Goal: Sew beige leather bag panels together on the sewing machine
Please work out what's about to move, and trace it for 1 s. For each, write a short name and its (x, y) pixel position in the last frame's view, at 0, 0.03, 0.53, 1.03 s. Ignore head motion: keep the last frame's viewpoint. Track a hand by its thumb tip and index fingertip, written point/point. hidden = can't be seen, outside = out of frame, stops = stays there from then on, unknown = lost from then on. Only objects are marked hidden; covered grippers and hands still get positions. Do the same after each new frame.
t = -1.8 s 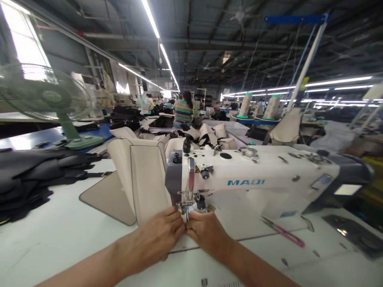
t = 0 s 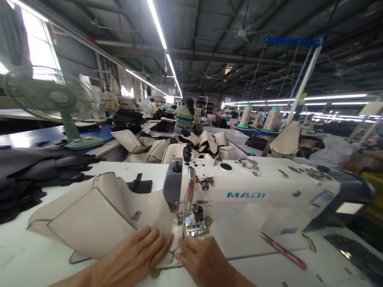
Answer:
beige leather bag panel with black lining: (108, 217) (108, 217) (110, 211) (112, 207)
left hand: (158, 254)/(171, 242) (159, 255)/(171, 243) (161, 243)/(170, 233) (163, 233)/(173, 220)
right hand: (177, 253)/(179, 255) (177, 253)/(179, 255) (176, 246)/(177, 236) (176, 244)/(176, 231)

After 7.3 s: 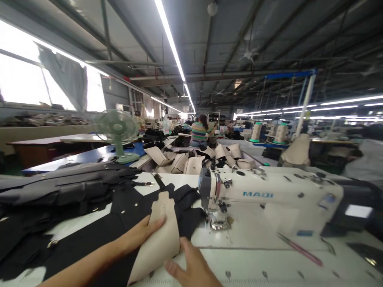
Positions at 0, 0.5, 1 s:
beige leather bag panel with black lining: (157, 239) (178, 235) (188, 235)
left hand: (164, 213)/(166, 223) (178, 230)/(183, 223) (190, 216)/(177, 226)
right hand: (168, 260)/(175, 243) (191, 231)/(191, 246) unknown

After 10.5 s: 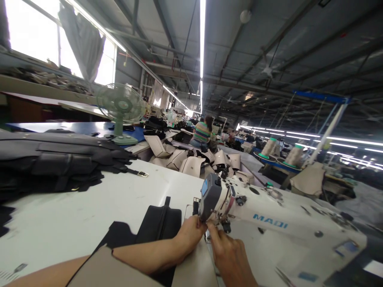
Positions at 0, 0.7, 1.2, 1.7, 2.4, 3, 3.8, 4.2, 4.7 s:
beige leather bag panel with black lining: (193, 269) (212, 274) (202, 264) (205, 255) (206, 254) (206, 255) (201, 257) stops
pink thread snips: (285, 279) (285, 279) (285, 279) (285, 279) (285, 279) outside (284, 274) (278, 266) (278, 266)
right hand: (223, 242)/(209, 223) (213, 250)/(210, 265) (224, 236)/(221, 249) (216, 231)/(216, 241) (207, 235)/(207, 237) outside (210, 247)/(212, 253) (269, 262)/(272, 259) (258, 251)/(254, 245)

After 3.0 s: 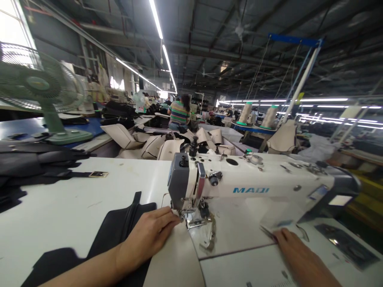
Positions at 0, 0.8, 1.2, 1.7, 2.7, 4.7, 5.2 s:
beige leather bag panel with black lining: (177, 259) (174, 261) (176, 259) (176, 257) (176, 258) (175, 248) (175, 251)
pink thread snips: (275, 238) (266, 230) (261, 225) stops
left hand: (176, 222)/(182, 224) (179, 236)/(185, 232) (174, 223)/(179, 224) (173, 219)/(178, 221) (175, 219)/(179, 219) (174, 217)/(179, 222) (173, 217)/(176, 222)
right hand: (293, 247)/(275, 236) (192, 233)/(195, 238) (253, 224)/(255, 219) (242, 218)/(238, 213) (186, 218)/(191, 227) unknown

